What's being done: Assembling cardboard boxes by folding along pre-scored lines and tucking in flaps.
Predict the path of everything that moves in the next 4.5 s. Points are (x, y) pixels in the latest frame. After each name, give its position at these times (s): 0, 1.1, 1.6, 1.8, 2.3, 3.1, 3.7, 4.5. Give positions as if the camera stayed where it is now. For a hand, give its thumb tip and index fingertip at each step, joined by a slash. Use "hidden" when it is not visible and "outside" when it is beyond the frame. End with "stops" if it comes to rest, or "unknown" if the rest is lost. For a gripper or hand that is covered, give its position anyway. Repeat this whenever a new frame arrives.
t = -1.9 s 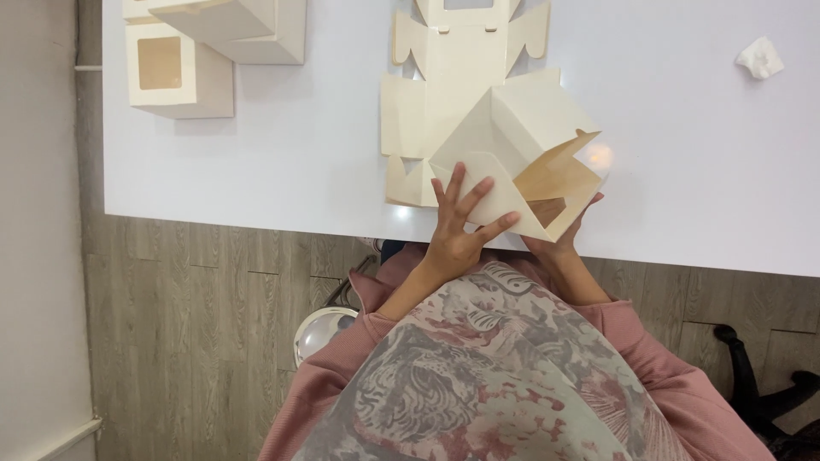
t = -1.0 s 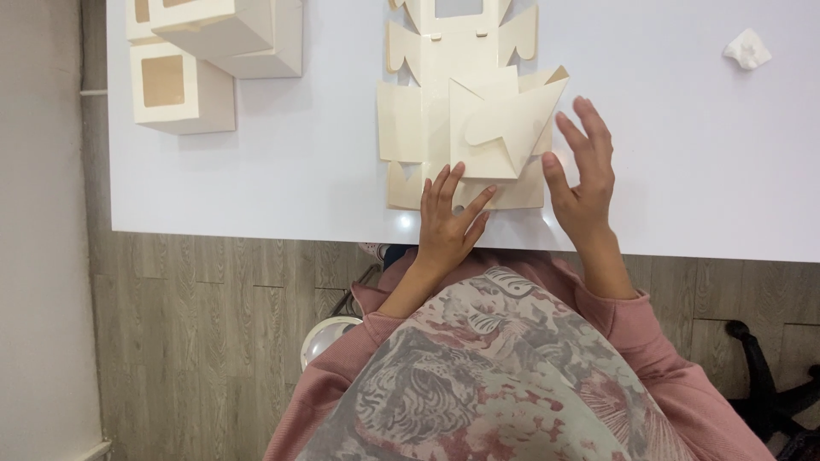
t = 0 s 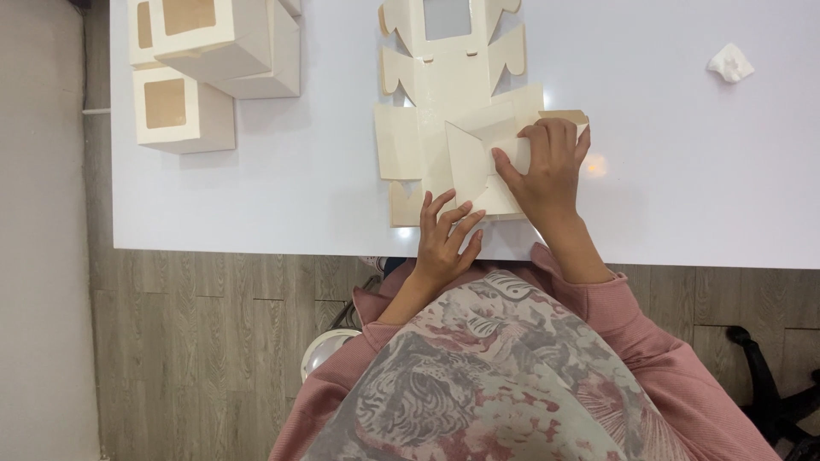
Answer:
cream cardboard window box: (506, 163) (477, 204) (465, 237) (463, 243) (459, 234) (470, 246) (468, 246) (470, 253)
left hand: (480, 229)/(483, 211) (439, 178)/(462, 169) (427, 209)/(455, 207) (424, 222)/(451, 217) (452, 208)/(436, 179) (439, 222)/(445, 215) (436, 215)/(442, 217) (415, 229)/(437, 199)
right hand: (496, 146)/(523, 139) (535, 167)/(517, 147) (509, 194)/(491, 201) (490, 205)/(474, 213) (460, 176)/(459, 178) (484, 208)/(484, 208) (481, 208)/(481, 209) (464, 233)/(466, 224)

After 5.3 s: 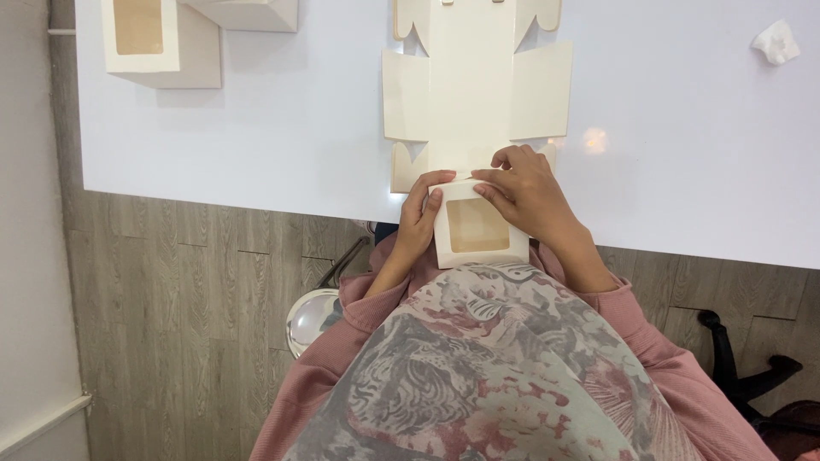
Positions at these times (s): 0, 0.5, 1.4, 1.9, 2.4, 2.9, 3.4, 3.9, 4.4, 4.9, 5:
cream cardboard window box: (479, 220) (477, 211) (477, 215) (480, 195) (480, 172) (474, 169) (475, 166) (474, 166) stops
left hand: (437, 189)/(452, 177) (436, 176)/(444, 169) (448, 177)/(449, 177) (469, 218)/(452, 193) (471, 201)/(467, 191) (448, 178)/(420, 129) (449, 180)/(456, 162) (457, 202)/(455, 187) stops
right hand: (480, 186)/(478, 178) (504, 163)/(499, 161) (512, 155)/(495, 168) (486, 211)/(508, 185) (470, 204)/(505, 178) (474, 196)/(504, 174) (458, 198)/(458, 183) (458, 196)/(457, 185) (457, 191)/(455, 183) (479, 200)/(480, 184) (479, 202)/(479, 187)

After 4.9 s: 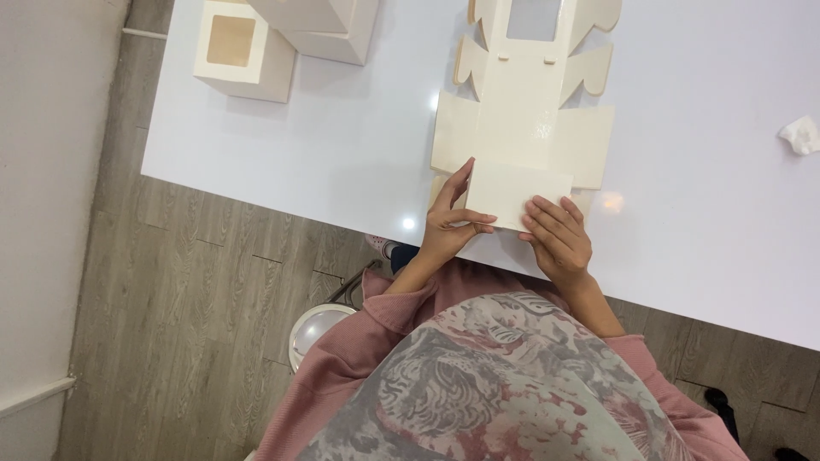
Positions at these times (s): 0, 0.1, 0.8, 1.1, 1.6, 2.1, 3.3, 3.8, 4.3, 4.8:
cream cardboard window box: (518, 199) (517, 198) (524, 187) (511, 187) (353, 144) (325, 111) (314, 78) stops
cream die-cut cardboard box blank: (524, 102) (524, 102) (524, 102) (524, 102) (524, 102) (524, 102) (523, 109) (528, 119) (537, 130) (539, 117)
left hand: (497, 228)/(494, 216) (496, 228)/(493, 216) (496, 224)/(469, 168) (476, 216)/(453, 164) (313, 168)/(301, 156) (359, 152)/(349, 120) (442, 195)/(425, 163) (452, 207)/(444, 202) (461, 217)/(435, 187) (505, 190)/(492, 150)
right hand: (516, 232)/(520, 217) (517, 233)/(519, 219) (525, 213)/(583, 162) (553, 192)/(550, 165) (534, 201)/(523, 189) (534, 208)/(526, 196) (571, 205)/(590, 213) (585, 203)/(600, 201) (597, 213)/(583, 228) (565, 199)/(583, 191)

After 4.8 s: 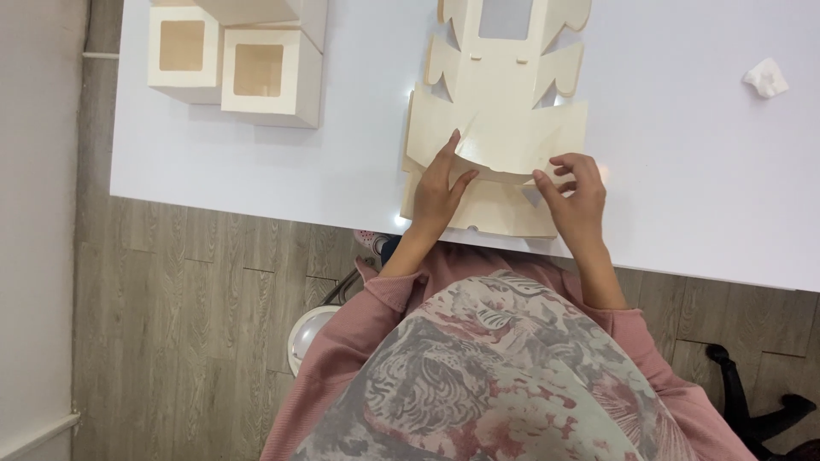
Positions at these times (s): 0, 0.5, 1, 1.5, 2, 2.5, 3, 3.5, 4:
cream die-cut cardboard box blank: (497, 92) (500, 89) (502, 82) (494, 102) stops
left hand: (476, 171)/(458, 132) (468, 171)/(464, 169) (469, 176)/(451, 138) (408, 173)/(395, 150) (415, 161)/(403, 141) (447, 149)/(456, 129) (464, 151)/(456, 128) (497, 168)/(490, 169) (435, 148)/(442, 139)
right hand: (535, 173)/(551, 162) (520, 177)/(524, 162) (516, 184)/(532, 143) (469, 196)/(456, 176) (451, 192)/(450, 175) (458, 207)/(455, 201) (461, 228)/(452, 228) (469, 233)/(457, 234) (452, 205)/(453, 180)

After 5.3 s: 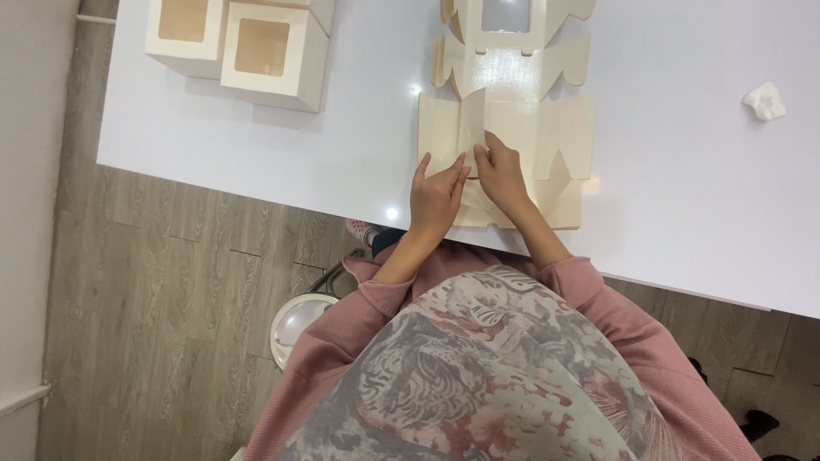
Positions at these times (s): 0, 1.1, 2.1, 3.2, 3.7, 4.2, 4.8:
cream die-cut cardboard box blank: (509, 100) (506, 93) (505, 95) (490, 100) (487, 103) (487, 105) (490, 110)
left hand: (466, 171)/(463, 157) (473, 130)/(450, 118) (578, 168)/(574, 148) (514, 162)/(522, 144) (496, 166)/(504, 114) (505, 165)/(510, 126) (515, 165)/(513, 127)
right hand: (483, 150)/(484, 137) (505, 154)/(511, 138) (514, 209)/(528, 200) (519, 206)/(510, 198) (530, 206)/(528, 201) (518, 194)/(520, 185) (508, 184)/(521, 191)

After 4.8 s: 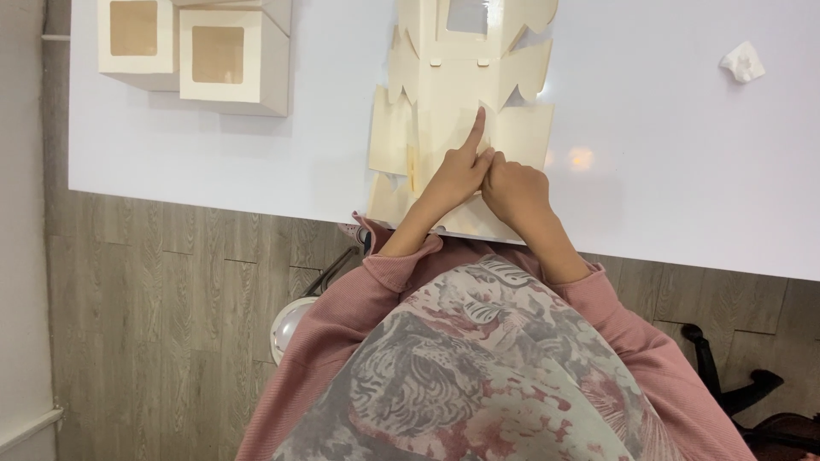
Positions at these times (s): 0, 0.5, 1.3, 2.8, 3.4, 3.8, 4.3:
cream die-cut cardboard box blank: (459, 96) (469, 101) (533, 81) (521, 128) (491, 156) (499, 158) (504, 156)
left hand: (488, 152)/(483, 112) (424, 131)/(409, 100) (425, 169)/(426, 130) (382, 126)/(388, 83) (432, 172)/(425, 113) (433, 174)/(432, 118) (440, 178)/(429, 108)
right hand: (485, 171)/(500, 176) (515, 148)/(523, 142) (520, 170)/(559, 129) (568, 129)/(598, 142) (511, 167)/(539, 161) (550, 162)/(563, 168) (529, 150)/(555, 155)

